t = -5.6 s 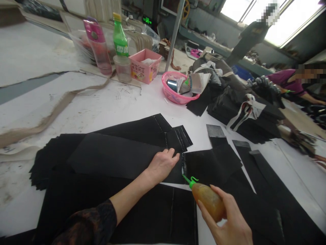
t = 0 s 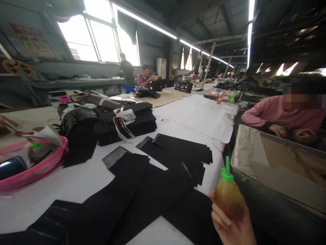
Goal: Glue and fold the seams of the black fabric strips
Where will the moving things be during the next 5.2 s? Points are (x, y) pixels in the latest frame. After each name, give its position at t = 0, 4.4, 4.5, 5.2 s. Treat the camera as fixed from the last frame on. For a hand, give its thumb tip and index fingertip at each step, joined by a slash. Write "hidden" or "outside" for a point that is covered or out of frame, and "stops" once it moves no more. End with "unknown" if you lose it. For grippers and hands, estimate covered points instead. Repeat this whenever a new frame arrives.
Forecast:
amber glue bottle with green nozzle: (229, 196) outside outside outside
long black fabric strip: (152, 196) outside stops
right hand: (234, 195)/(220, 189) outside/(175, 224) outside/(175, 224) outside/(176, 223)

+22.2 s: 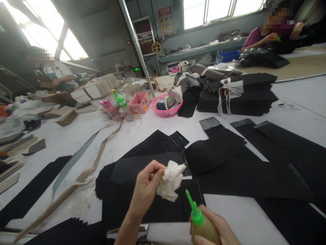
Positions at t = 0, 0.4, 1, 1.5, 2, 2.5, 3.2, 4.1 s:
amber glue bottle with green nozzle: hidden (203, 225) (198, 217) (197, 221) (203, 221) (202, 219) (203, 220) (205, 238)
crumpled white tissue: (171, 180) (186, 192) (189, 188) (182, 180) (178, 189) (187, 195) (181, 213) (182, 224)
left hand: (161, 168)/(163, 173) (178, 182)/(181, 188) (182, 182)/(182, 192) (163, 169)/(163, 176) (168, 178)/(169, 186) (184, 191)/(183, 197) (177, 194)/(176, 201) (186, 187)/(182, 195)

